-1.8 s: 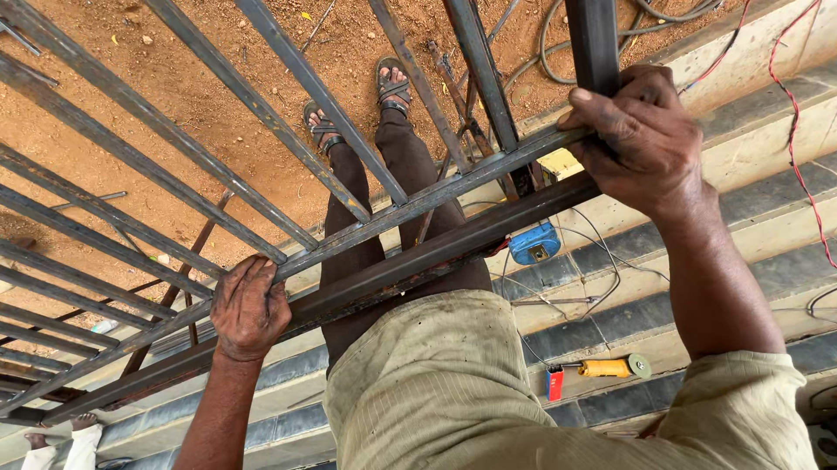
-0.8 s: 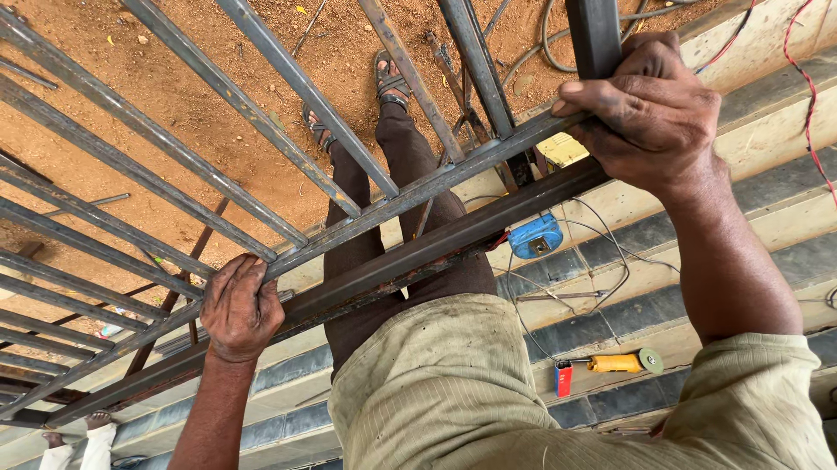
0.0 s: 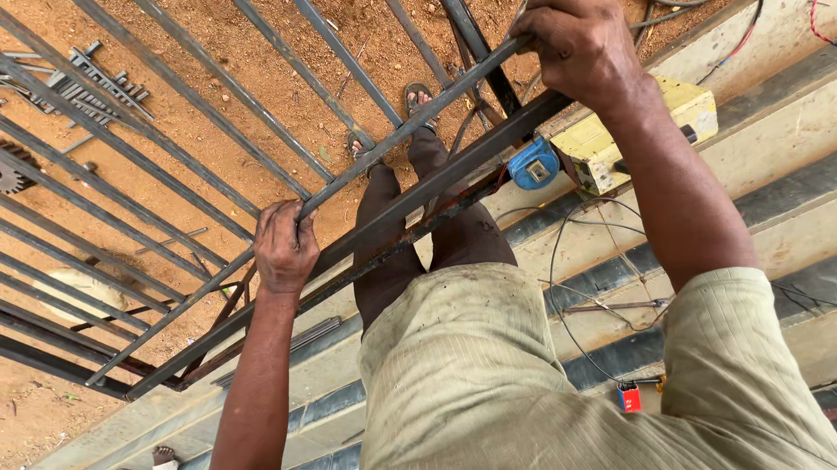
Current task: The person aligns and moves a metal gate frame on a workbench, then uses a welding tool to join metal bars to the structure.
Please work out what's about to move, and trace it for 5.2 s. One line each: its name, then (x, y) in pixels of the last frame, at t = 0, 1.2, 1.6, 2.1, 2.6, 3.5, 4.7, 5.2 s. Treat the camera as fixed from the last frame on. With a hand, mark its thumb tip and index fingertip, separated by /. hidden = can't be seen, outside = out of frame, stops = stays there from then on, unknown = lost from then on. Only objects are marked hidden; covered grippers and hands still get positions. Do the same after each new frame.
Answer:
steel gate frame with parallel bars: (196, 163) (184, 169) (197, 151) (161, 132) (154, 139) (157, 156) stops
welding electrode holder with rod: hidden hidden hidden hidden hidden (539, 327) (536, 290) (531, 285)
left hand: (308, 208)/(297, 202) (369, 177)/(345, 166) (367, 171)/(352, 165) stops

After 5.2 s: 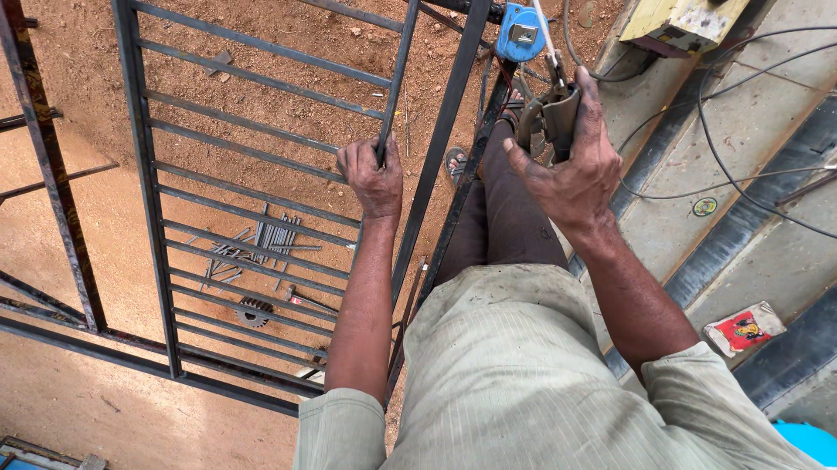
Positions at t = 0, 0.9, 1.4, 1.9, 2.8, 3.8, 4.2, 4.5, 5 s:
steel gate frame with parallel bars: (262, 193) (265, 191) (264, 192) (264, 196) (268, 192) (271, 187) (274, 188) (273, 192) (284, 161)
welding electrode holder with rod: (558, 117) (565, 116) (563, 117) (557, 125) (522, 111) (519, 104) (521, 103) (536, 105) (540, 109)
right hand: (508, 144)/(586, 76) (511, 141)/(592, 72) (512, 141)/(590, 72) (512, 151)/(587, 78) (471, 143)/(542, 70) (470, 136)/(535, 69) (473, 135)/(535, 70) (486, 133)/(554, 75) (492, 136)/(539, 91)

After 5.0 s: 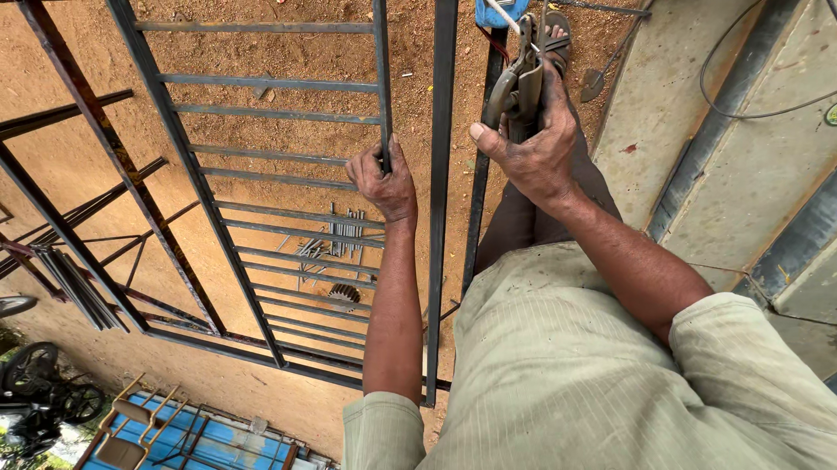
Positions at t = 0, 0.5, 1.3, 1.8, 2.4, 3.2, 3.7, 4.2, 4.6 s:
steel gate frame with parallel bars: (298, 189) (299, 178) (301, 177) (303, 177) (304, 175) (299, 176) (295, 186) (293, 230) (307, 272)
welding electrode holder with rod: (524, 85) (521, 95) (514, 92) (514, 90) (512, 89) (528, 97) (584, 105) (690, 134) (669, 226)
left hand: (394, 141)/(385, 148) (393, 141)/(387, 149) (394, 142)/(387, 151) (394, 140)/(387, 150) (394, 141)/(387, 150) (393, 140)/(386, 149) (394, 139)/(384, 150) (391, 149)/(376, 145) (393, 244)/(379, 241)
right hand: (476, 128)/(520, 64) (476, 133)/(511, 79) (472, 129)/(505, 76) (470, 127)/(504, 75) (471, 128)/(503, 72) (483, 134)/(521, 77) (536, 141)/(585, 78) (630, 164)/(721, 86) (599, 250)/(717, 155)

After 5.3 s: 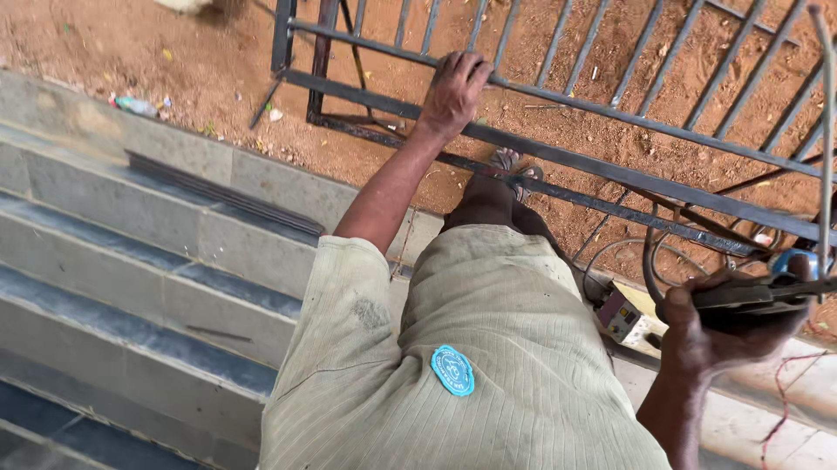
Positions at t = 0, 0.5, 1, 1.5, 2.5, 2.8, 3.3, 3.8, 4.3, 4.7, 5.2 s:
steel gate frame with parallel bars: (595, 46) (622, 14) outside outside outside outside outside outside outside outside outside
welding electrode holder with rod: (748, 303) (581, 273) (377, 176) (384, 106) (366, 132) (364, 132) (367, 124) (362, 124) (357, 123) (360, 121) (364, 121)
left hand: (475, 78)/(486, 63) (445, 64)/(448, 50) (434, 50)/(436, 38) (444, 22)/(428, 11) (435, 39)/(423, 40) (424, 52)/(423, 58) (445, 22)/(427, 3) (433, 41)/(427, 50) (424, 59)/(422, 64) (429, 56)/(427, 62) (440, 40)/(435, 42)
right hand: (678, 284)/(792, 268) (524, 302)/(589, 221) (363, 224)/(382, 112) (378, 118)/(388, 92) (381, 137)/(343, 111) (377, 137)/(341, 112) (378, 130)/(346, 102) (377, 130)/(339, 104) (374, 132)/(336, 104) (375, 130)/(341, 104) (380, 129)/(347, 104)

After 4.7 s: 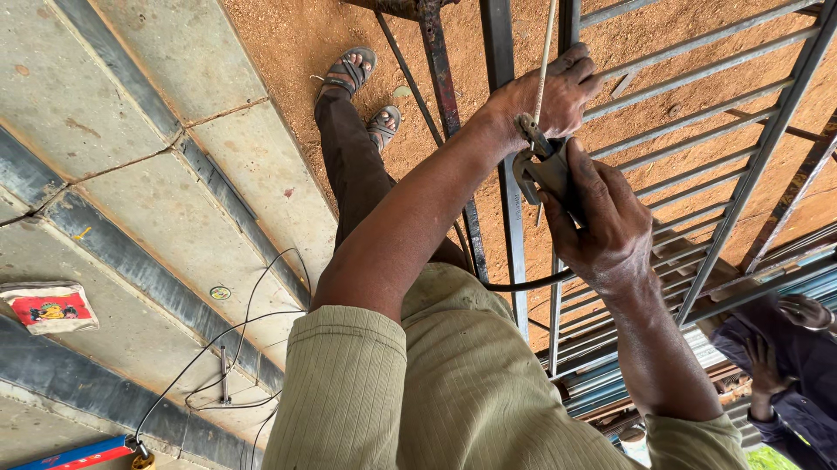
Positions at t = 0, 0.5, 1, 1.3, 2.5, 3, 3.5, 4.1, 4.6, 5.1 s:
steel gate frame with parallel bars: (674, 167) (671, 163) (673, 162) (675, 163) (679, 154) (681, 152) (683, 151) (678, 150) (677, 147) (678, 210)
welding electrode holder with rod: (552, 172) (547, 169) (542, 168) (542, 169) (544, 165) (543, 167) (544, 164) (545, 175) (619, 209) (739, 334)
left hand: (554, 104)/(548, 107) (564, 98)/(561, 94) (558, 100)/(551, 103) (563, 101)/(560, 104) (553, 99)/(549, 109) (580, 110)/(572, 98) (593, 92)/(603, 74) (566, 101)/(561, 98) (574, 106)/(581, 81) (546, 87)/(562, 83)
right hand: (542, 190)/(574, 143) (541, 189)/(569, 143) (537, 189)/(562, 141) (537, 188)/(561, 144) (537, 185)/(567, 138) (541, 185)/(565, 138) (539, 182)/(568, 136) (531, 192)/(566, 147) (590, 210)/(668, 166) (707, 321)/(782, 322)

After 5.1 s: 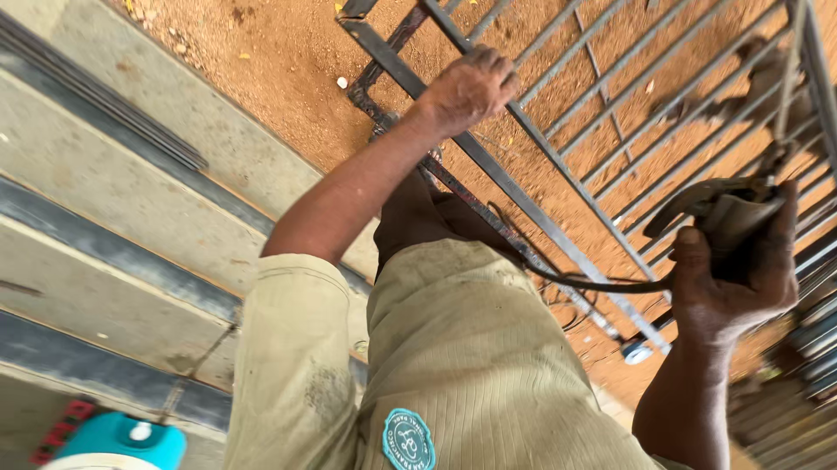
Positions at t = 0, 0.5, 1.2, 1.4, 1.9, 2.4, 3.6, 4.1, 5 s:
steel gate frame with parallel bars: (680, 117) (660, 122) (614, 79) (618, 69) (607, 69) (611, 89) (626, 88) (636, 94) (627, 95)
welding electrode holder with rod: (732, 225) (700, 312) (664, 281) (651, 277) (647, 264) (642, 276) (562, 351) (593, 372) (602, 336)
left hand: (491, 83)/(503, 72) (474, 79)/(499, 65) (421, 16)/outside (417, 19)/outside (431, 28)/outside (435, 29)/(428, 14) (471, 71)/(473, 63) (463, 73)/(463, 57) (471, 89)/(473, 62)
right hand: (689, 225)/(780, 193) (660, 316)/(723, 308) (637, 278)/(653, 275) (628, 282)/(641, 276) (629, 269)/(632, 269) (617, 286)/(623, 285) (553, 337)/(570, 353) (591, 360)/(606, 379) (602, 321)/(606, 342)

